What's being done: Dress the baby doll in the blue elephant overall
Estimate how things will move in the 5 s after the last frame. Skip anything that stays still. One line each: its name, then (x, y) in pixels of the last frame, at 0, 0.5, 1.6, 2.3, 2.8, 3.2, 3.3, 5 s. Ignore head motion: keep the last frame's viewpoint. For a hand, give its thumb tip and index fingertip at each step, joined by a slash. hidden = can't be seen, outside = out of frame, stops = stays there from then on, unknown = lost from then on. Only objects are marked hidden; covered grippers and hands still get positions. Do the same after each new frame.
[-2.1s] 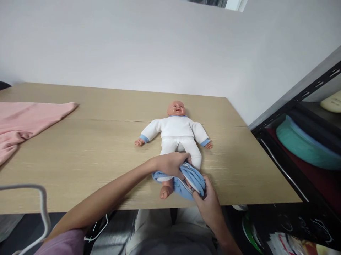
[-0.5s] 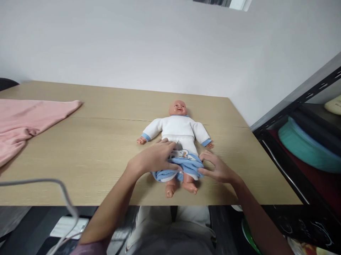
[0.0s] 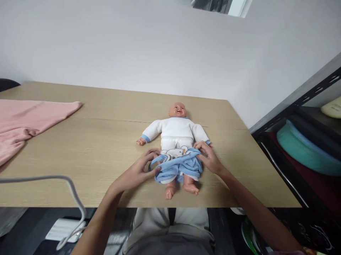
blue elephant overall: (177, 164) (177, 158) (176, 151) (176, 153) (176, 151) (177, 153) (177, 152) (178, 149)
left hand: (162, 166)/(164, 160) (166, 149)/(164, 145) (161, 142)/(163, 140) (162, 138)/(161, 139) unknown
right hand: (195, 154)/(196, 152) (191, 148)/(192, 148) (192, 142)/(193, 144) (194, 140)/(193, 141) (188, 132)/(187, 133) (195, 138)/(191, 136) (195, 137)/(192, 133) unknown

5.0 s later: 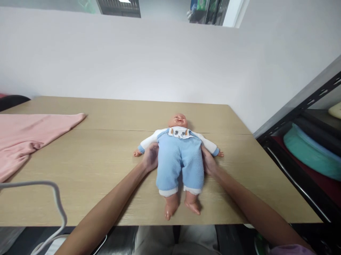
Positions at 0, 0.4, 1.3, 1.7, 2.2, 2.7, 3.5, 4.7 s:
left hand: (162, 144)/(163, 148) (157, 144)/(159, 144) (160, 139)/(164, 137) (161, 140)/(161, 142) (162, 140)/(161, 142) (161, 137)/(159, 141) (158, 140)/(159, 142) (156, 133)/(155, 135)

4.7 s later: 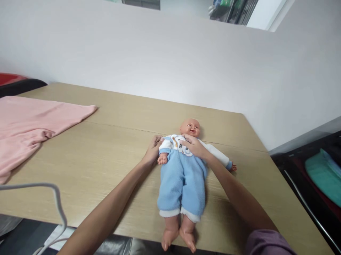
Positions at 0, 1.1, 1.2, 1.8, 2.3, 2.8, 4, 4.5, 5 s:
right hand: (179, 141)/(179, 142) (190, 143)/(191, 142) (193, 143)/(195, 144) (200, 146)/(202, 147) (223, 168)/(224, 156) (226, 155)/(233, 147) unknown

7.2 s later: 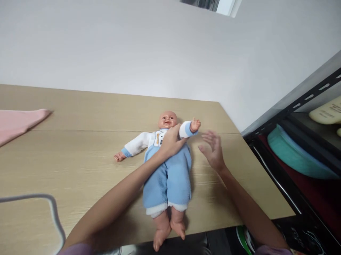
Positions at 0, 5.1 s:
left hand: (188, 136)/(187, 131) (155, 152)/(156, 148)
right hand: (198, 147)/(205, 133) (202, 142)/(201, 148)

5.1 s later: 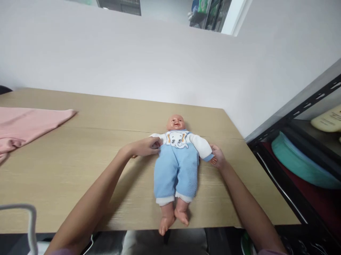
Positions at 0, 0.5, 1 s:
left hand: (162, 149)/(163, 147) (161, 142)/(161, 141) (170, 134)/(168, 137)
right hand: (205, 144)/(204, 149) (203, 146)/(205, 150) (190, 146)/(189, 142)

